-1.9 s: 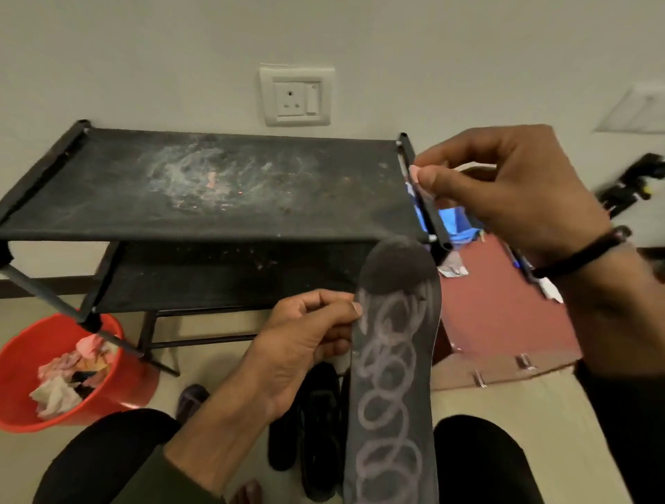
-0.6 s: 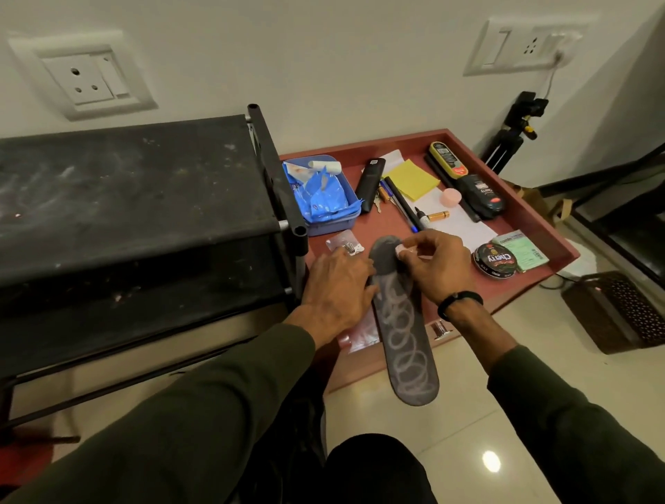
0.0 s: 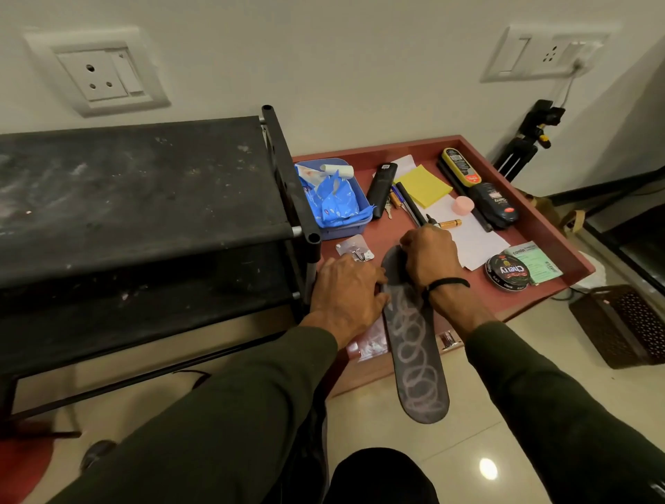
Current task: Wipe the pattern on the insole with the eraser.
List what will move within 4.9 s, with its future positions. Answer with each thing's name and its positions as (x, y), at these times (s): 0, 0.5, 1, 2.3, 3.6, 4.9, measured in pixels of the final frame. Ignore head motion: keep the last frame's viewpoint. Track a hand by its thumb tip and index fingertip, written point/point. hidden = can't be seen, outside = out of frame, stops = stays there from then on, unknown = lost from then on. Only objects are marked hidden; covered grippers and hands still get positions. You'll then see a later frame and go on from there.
small pink eraser wad: hidden hidden hidden (407, 247) (416, 298) (400, 315)
left hand: (393, 289)/(386, 272) (390, 285)/(379, 278) (389, 284)/(376, 283) (390, 284)/(386, 263) stops
right hand: (412, 245)/(405, 240) (399, 255)/(392, 253) (389, 266)/(383, 262) (421, 248)/(407, 244) (427, 300)/(417, 297) (412, 319)/(404, 321)

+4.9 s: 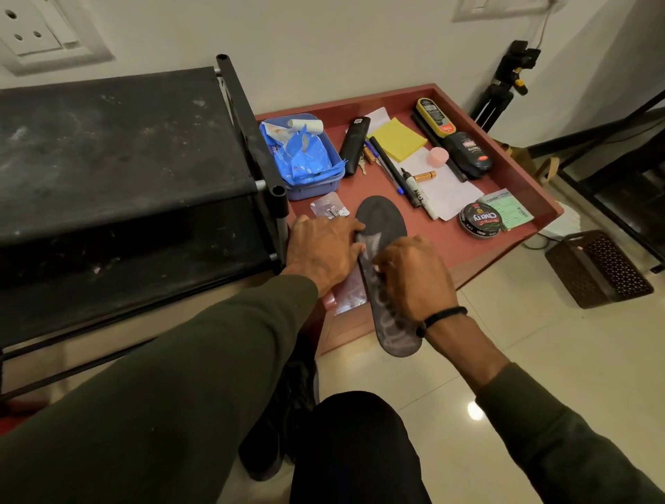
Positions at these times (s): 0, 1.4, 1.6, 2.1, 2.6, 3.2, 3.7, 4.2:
dark insole with faint white loops: (383, 279) (388, 277) (381, 280) (382, 280) (387, 277) (388, 276) (395, 270) (391, 269)
small pink eraser wad: (376, 267) (365, 235) (365, 263) (355, 233) (358, 249) (368, 228) (372, 208) (400, 282)
left hand: (364, 237)/(361, 217) (352, 229)/(354, 222) (349, 227)/(357, 215) (347, 230)/(352, 221) (348, 233)/(356, 210) (357, 231)/(352, 212) stops
right hand: (388, 270)/(381, 272) (372, 233)/(373, 225) (371, 261)/(371, 252) (362, 227)/(365, 221) (357, 249)/(365, 237) (367, 224)/(374, 216) (380, 202)/(372, 198) (406, 287)/(399, 278)

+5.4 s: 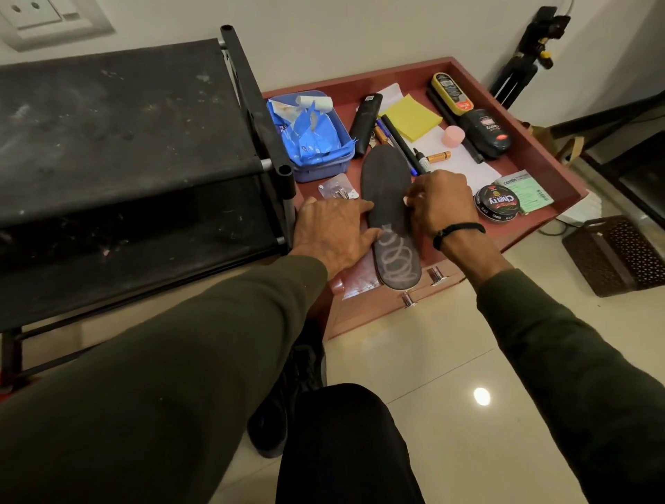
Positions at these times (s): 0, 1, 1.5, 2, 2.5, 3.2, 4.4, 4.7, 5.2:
dark insole with faint white loops: (390, 216) (389, 217) (388, 212) (383, 204) (382, 202) (387, 211) stops
small pink eraser wad: (406, 200) (409, 285) (404, 214) (372, 228) (369, 228) (379, 268) (398, 235) (402, 222) (402, 279)
left hand: (384, 226)/(366, 195) (383, 227)/(365, 196) (374, 214)/(364, 191) (355, 211)/(366, 188) (357, 212)/(366, 189) (368, 216)/(361, 190) (373, 216)/(360, 188) stops
right hand: (411, 201)/(410, 196) (416, 284)/(410, 282) (410, 213)/(403, 208) (379, 230)/(375, 229) (379, 230)/(373, 228) (397, 270)/(385, 269) (412, 236)/(403, 230) (414, 222)/(405, 218) (409, 279)/(401, 273)

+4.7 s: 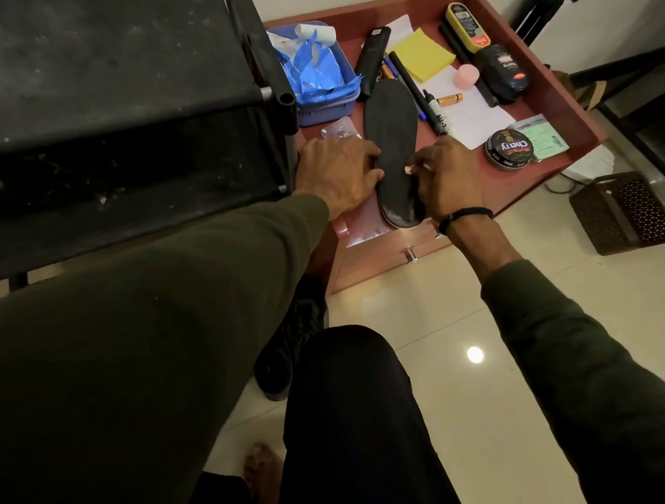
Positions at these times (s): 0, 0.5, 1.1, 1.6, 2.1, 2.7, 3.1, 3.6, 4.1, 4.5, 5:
dark insole with faint white loops: (395, 154) (395, 153) (395, 145) stops
small pink eraser wad: (409, 169) (409, 226) (404, 188) (402, 217) (403, 218) (404, 220) (387, 215) (429, 184) (406, 188) (403, 217) (404, 153)
right hand: (423, 168)/(413, 165) (416, 225)/(408, 219) (418, 186)/(408, 192) (421, 218)/(403, 217) (394, 208)/(383, 208) (422, 219)/(409, 223) (406, 220)/(391, 221) (438, 180)/(428, 177) (415, 192)/(403, 188) (418, 220)/(407, 219) (414, 150)/(408, 148)

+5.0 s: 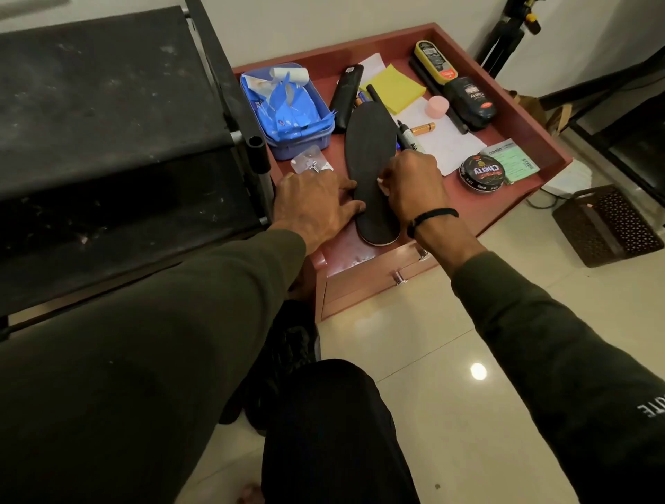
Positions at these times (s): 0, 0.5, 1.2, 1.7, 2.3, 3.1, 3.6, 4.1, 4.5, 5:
dark insole with faint white loops: (370, 173) (370, 174) (371, 173) (370, 171) (367, 173) (369, 170) (376, 182) (373, 164) (404, 218) (89, 481)
small pink eraser wad: (380, 182) (382, 225) (359, 238) (383, 196) (367, 115) hidden hidden (438, 283) (448, 276) (159, 420)
left hand: (366, 197)/(347, 174) (365, 197)/(347, 173) (365, 196)/(345, 175) (364, 195)/(347, 172) (362, 194)/(347, 171) (338, 188)/(348, 169) (353, 190)/(358, 176) (392, 222)/(360, 160) (429, 258)/(411, 240) (139, 503)/(139, 451)
right hand: (390, 178)/(385, 177) (396, 226)/(390, 230) (374, 241)/(359, 240) (394, 197)/(384, 193) (374, 110)/(374, 114) (365, 195)/(353, 194) (413, 289)/(391, 287) (441, 292)/(437, 281) (455, 290)/(436, 261) (175, 431)/(158, 385)

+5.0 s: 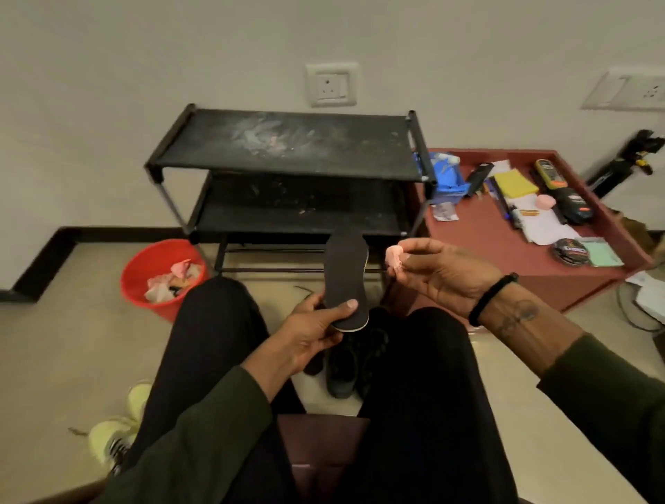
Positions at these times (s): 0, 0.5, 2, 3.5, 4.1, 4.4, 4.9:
dark insole with faint white loops: (346, 281) (291, 315) (298, 308) (298, 308) (298, 308) (298, 308) hidden
small pink eraser wad: (395, 259) (321, 292) (315, 258) (391, 244) (494, 218) (516, 190) (394, 141)
dark insole with pink loops and zigzag: (256, 326) (256, 326) (281, 304) (374, 269) (479, 240) (495, 212) (375, 176)
left hand: (355, 303)/(344, 295) (292, 328)/(287, 325) (302, 300)/(273, 314) (359, 251)/(365, 264) (460, 228)/(465, 241) (477, 200)/(480, 212) (361, 163)/(368, 173)
right hand: (401, 264)/(399, 246) (323, 291)/(320, 285) (310, 256)/(313, 257) (388, 246)/(386, 244) (494, 219)/(493, 218) (520, 190)/(518, 188) (394, 137)/(396, 136)

